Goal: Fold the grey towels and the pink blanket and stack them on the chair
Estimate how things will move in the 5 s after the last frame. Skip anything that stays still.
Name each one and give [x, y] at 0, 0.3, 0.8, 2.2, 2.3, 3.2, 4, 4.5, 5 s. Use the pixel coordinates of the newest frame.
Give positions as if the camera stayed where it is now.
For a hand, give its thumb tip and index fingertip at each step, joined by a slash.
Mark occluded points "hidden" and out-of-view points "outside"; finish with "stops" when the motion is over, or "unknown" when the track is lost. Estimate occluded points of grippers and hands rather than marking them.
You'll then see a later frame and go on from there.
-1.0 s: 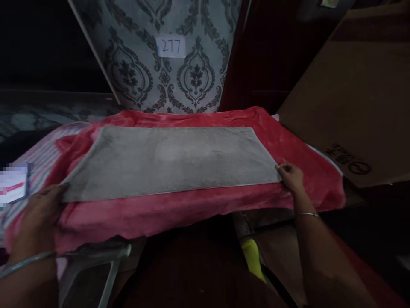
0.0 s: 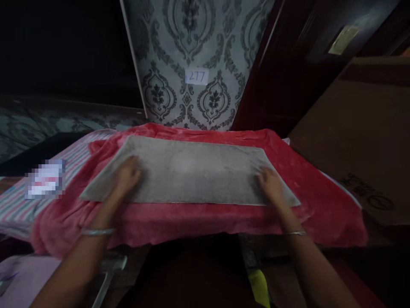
right hand: [257, 173]/[256, 169] [201, 177]/[199, 167] [271, 177]/[274, 171] [248, 157]/[248, 155] unknown

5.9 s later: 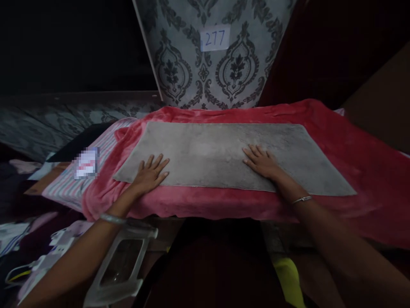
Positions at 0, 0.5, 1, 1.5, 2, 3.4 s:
left hand: [167, 173]/[168, 161] [194, 162]/[195, 152] [204, 170]/[206, 158] [203, 171]/[206, 159] [205, 171]/[206, 160] [177, 142]/[174, 135]
right hand: [243, 160]/[242, 150] [267, 162]/[264, 153] [305, 170]/[310, 162] [256, 146]/[259, 137] [316, 169]/[325, 163] [242, 172]/[242, 160]

